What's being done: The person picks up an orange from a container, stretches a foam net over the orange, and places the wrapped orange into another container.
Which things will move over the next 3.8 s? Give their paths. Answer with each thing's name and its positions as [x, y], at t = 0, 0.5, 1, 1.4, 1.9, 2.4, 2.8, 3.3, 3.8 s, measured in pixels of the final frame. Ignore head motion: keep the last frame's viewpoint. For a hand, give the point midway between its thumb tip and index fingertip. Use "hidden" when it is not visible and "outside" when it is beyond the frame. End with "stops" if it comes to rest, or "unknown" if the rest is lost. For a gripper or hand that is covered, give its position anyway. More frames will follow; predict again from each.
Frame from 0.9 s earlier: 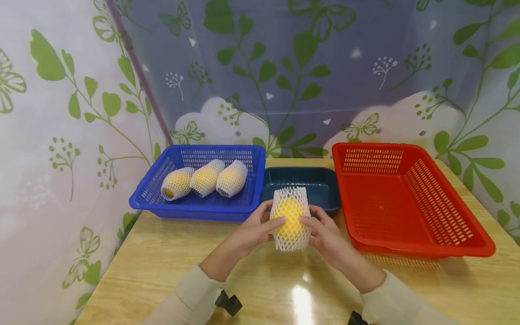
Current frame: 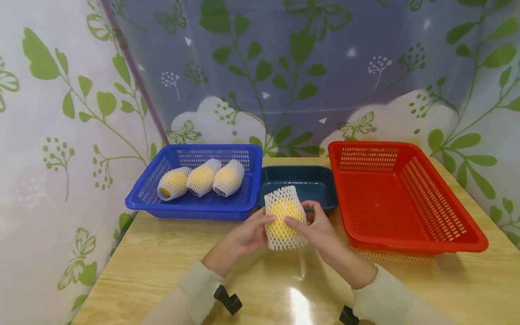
orange wrapped in white foam net: [284, 218] [281, 221] [280, 220] [260, 193] [213, 168] [206, 175] [208, 190] [206, 195] [205, 194]
left hand: [280, 208] [278, 209] [275, 207] [252, 183] [212, 160] [210, 173] [212, 189] [210, 194] [217, 188]
right hand: [292, 208] [290, 211] [290, 209] [283, 194] [255, 187] [245, 188] stops

